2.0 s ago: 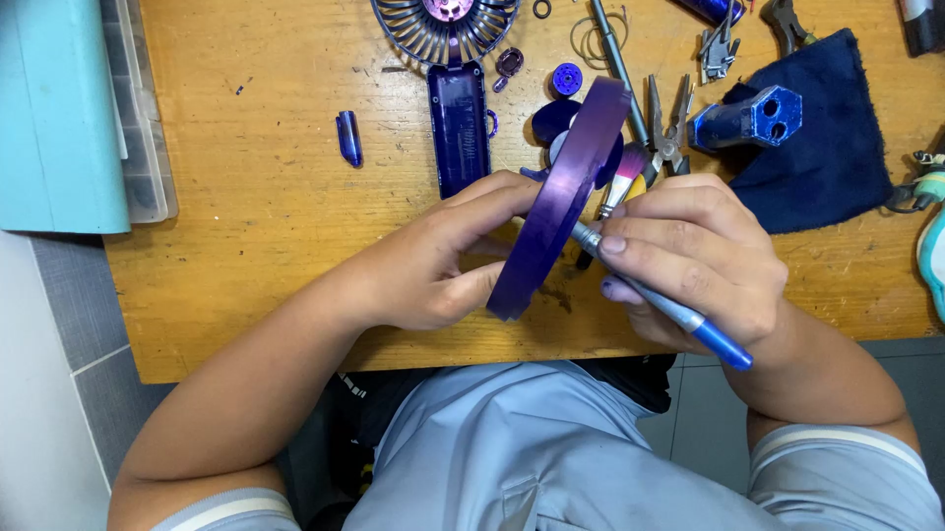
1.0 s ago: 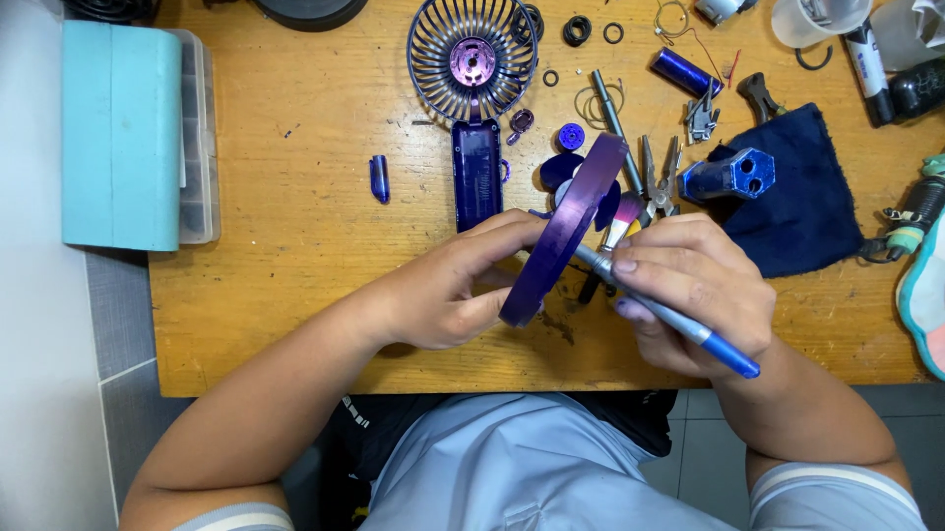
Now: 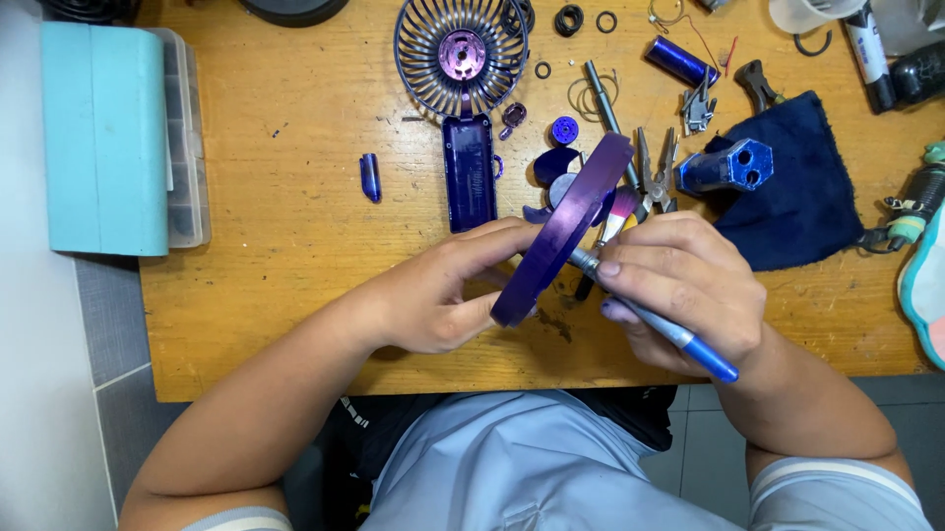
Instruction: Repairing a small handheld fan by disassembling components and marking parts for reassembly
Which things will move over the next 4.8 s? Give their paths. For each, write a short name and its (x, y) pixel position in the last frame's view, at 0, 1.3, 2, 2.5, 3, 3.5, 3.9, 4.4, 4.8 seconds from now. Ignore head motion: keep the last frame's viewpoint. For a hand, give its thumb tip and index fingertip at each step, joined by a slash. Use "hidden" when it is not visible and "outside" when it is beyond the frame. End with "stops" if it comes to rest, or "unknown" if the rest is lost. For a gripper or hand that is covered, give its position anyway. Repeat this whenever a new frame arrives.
purple fan grille cover with handle: (561, 233) (573, 228) (568, 219) (561, 215) (565, 212) (567, 217) (571, 216) (576, 215) (569, 210)
silver and blue marker pen: (654, 317) (672, 309) (665, 295) (664, 294) (665, 293) (674, 296) (678, 291) (679, 292) (672, 284)
left hand: (526, 299)/(563, 236) (530, 306)/(563, 239) (534, 298)/(557, 271) (538, 300)/(541, 293) (536, 299)/(550, 281) (521, 309)/(558, 259) (523, 310)/(550, 264) (528, 315)/(557, 261) (528, 311)/(551, 279)
right hand: (609, 304)/(602, 275) (627, 292)/(620, 261) (625, 289)/(608, 256) (628, 288)/(613, 255) (626, 285)/(614, 253) (634, 283)/(619, 254) (637, 279)/(630, 244) stops

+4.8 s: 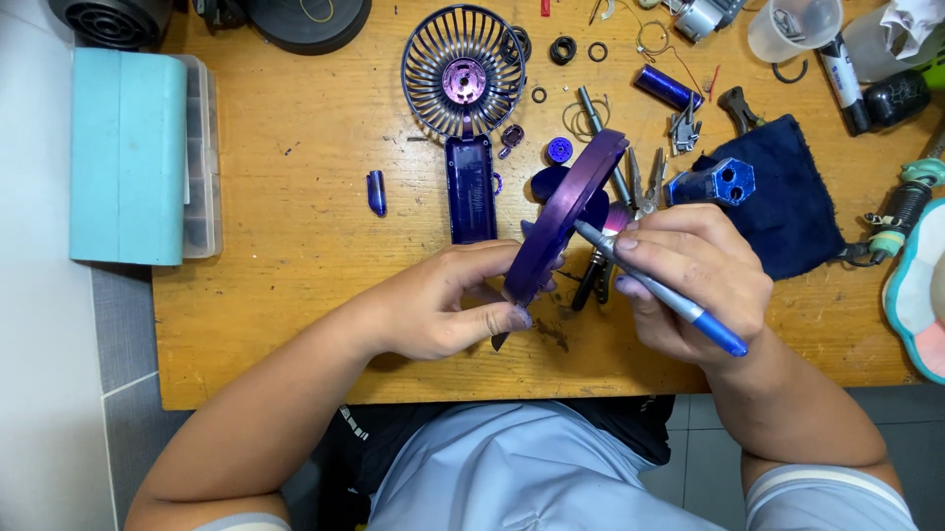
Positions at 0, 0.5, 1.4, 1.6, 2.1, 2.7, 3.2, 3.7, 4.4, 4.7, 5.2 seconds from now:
purple fan grille cover with handle: (564, 221) (562, 225) (571, 230) (571, 228) (569, 231) (563, 223) (559, 224) (516, 189) (547, 197) (556, 191) (542, 155)
silver and blue marker pen: (660, 289) (655, 296) (675, 293) (675, 290) (672, 290) (662, 283) (663, 281) (746, 233) (731, 211) (739, 216) (745, 221)
left hand: (526, 316)/(548, 287) (527, 318)/(549, 282) (522, 321)/(554, 259) (526, 322)/(553, 266) (523, 321)/(550, 273) (520, 321)/(544, 284) (520, 320)/(536, 297) (470, 284)/(540, 280) (481, 243)/(545, 271) (490, 251)/(535, 269) (488, 232)/(527, 239)
right hand: (627, 280)/(620, 248) (622, 286)/(614, 255) (632, 281)/(625, 252) (636, 277)/(626, 248) (633, 277)/(626, 246) (628, 275)/(623, 243) (625, 274)/(620, 246) (718, 237)/(727, 209) (704, 223)/(720, 186) (715, 231)/(732, 191) (722, 234)/(734, 191)

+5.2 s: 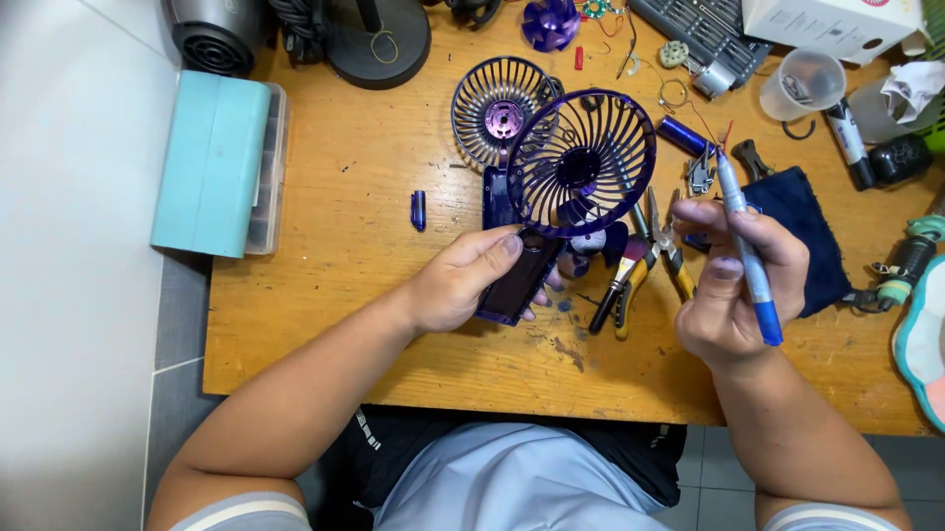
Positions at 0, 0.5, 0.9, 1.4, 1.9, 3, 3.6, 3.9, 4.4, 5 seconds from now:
purple fan grille cover with handle: (570, 183) (537, 159) (535, 166) (537, 173) (575, 211) (587, 227) (590, 231) (590, 233) (592, 235) (594, 240)
silver and blue marker pen: (749, 246) (783, 254) (761, 260) (730, 266) (737, 260) (702, 282) (696, 282) (692, 281) (669, 291) (704, 283)
left hand: (517, 246)/(551, 257) (534, 250)/(524, 194) (539, 252)/(524, 215) (543, 254)/(532, 234) (552, 292)/(548, 266) (553, 300)/(554, 270) (550, 301)/(559, 263) (550, 301)/(556, 270) (550, 302)/(556, 265) (545, 304)/(557, 260)
right hand: (728, 256)/(739, 220) (769, 271)/(784, 232) (746, 277)/(758, 230) (720, 281)/(721, 235) (723, 267)/(731, 229) (674, 273)/(668, 244) (667, 272)/(662, 245) (661, 273)/(659, 244) (640, 283)/(636, 253) (669, 268)/(659, 249)

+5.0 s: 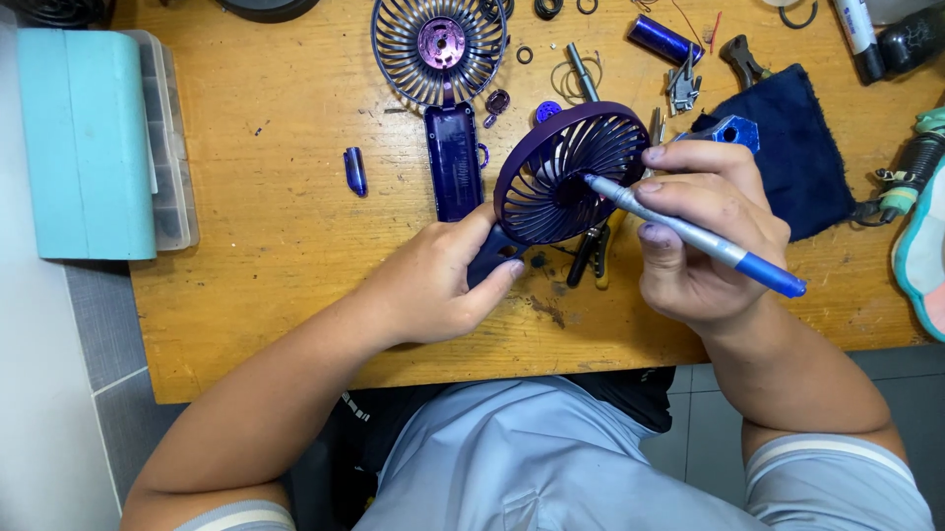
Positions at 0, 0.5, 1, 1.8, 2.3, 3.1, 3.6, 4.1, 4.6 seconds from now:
silver and blue marker pen: (694, 235) (666, 253) (642, 264) (652, 260) (665, 253) (634, 264) (666, 253) (672, 253) (672, 259)
right hand: (652, 222)/(639, 197) (626, 243)/(619, 211) (606, 257)/(601, 221) (611, 252)/(605, 218) (621, 247)/(611, 216) (599, 257)/(597, 221) (622, 245)/(614, 213) (625, 244)/(616, 216) (634, 248)/(625, 215)

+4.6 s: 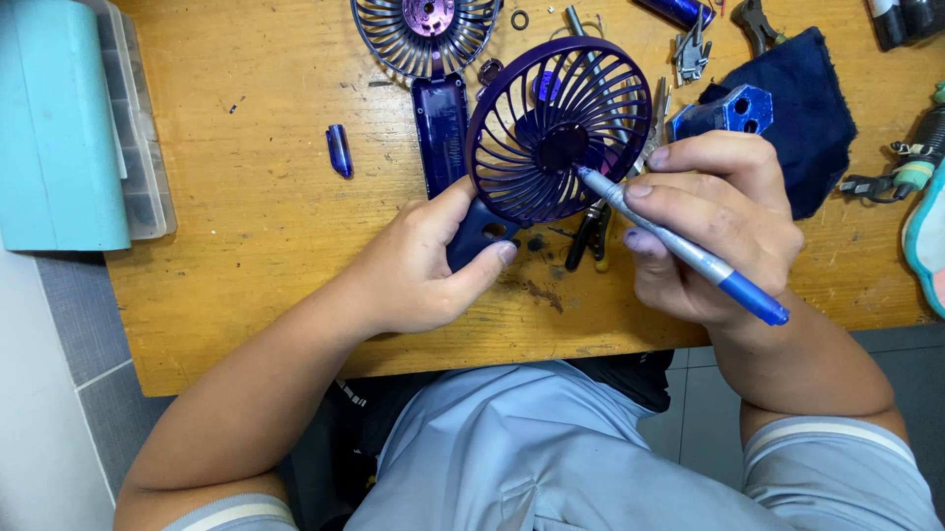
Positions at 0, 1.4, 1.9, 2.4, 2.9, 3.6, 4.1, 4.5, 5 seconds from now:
silver and blue marker pen: (681, 245) (677, 243) (672, 242) (668, 225) (703, 221) (678, 224) (675, 224) (665, 231) (660, 238)
left hand: (507, 251)/(515, 189) (505, 249)/(506, 202) (511, 256)/(511, 214) (516, 259)/(528, 224) (516, 260)/(530, 217) (517, 259)/(525, 224) (516, 256)/(526, 199) stops
right hand: (640, 234)/(630, 197) (630, 225)/(628, 193) (629, 223)/(629, 187) (631, 211)/(625, 173) (655, 208)/(647, 172) (635, 212)/(630, 181) (637, 220)/(626, 183) (625, 233)/(612, 192) (617, 239)/(603, 198)

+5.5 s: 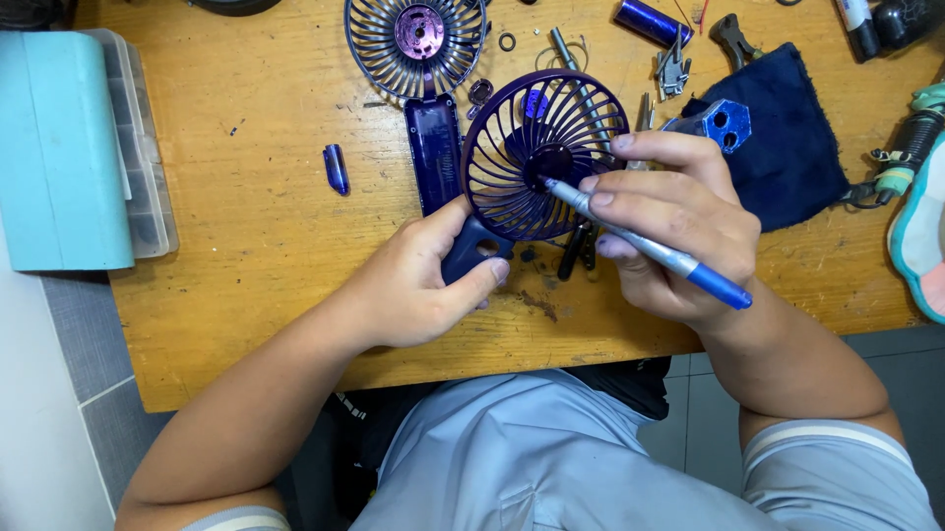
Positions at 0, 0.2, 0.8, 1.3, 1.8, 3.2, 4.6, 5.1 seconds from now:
silver and blue marker pen: (647, 242) (663, 227) (643, 245) (646, 241) (650, 240) (671, 227) (675, 236) (681, 236)
right hand: (604, 242)/(593, 206) (620, 217)/(612, 190) (601, 244)/(592, 206) (605, 241)/(596, 205) (608, 238)/(598, 202) (629, 221)/(622, 187) (637, 229)/(622, 196) (635, 225)/(625, 194)

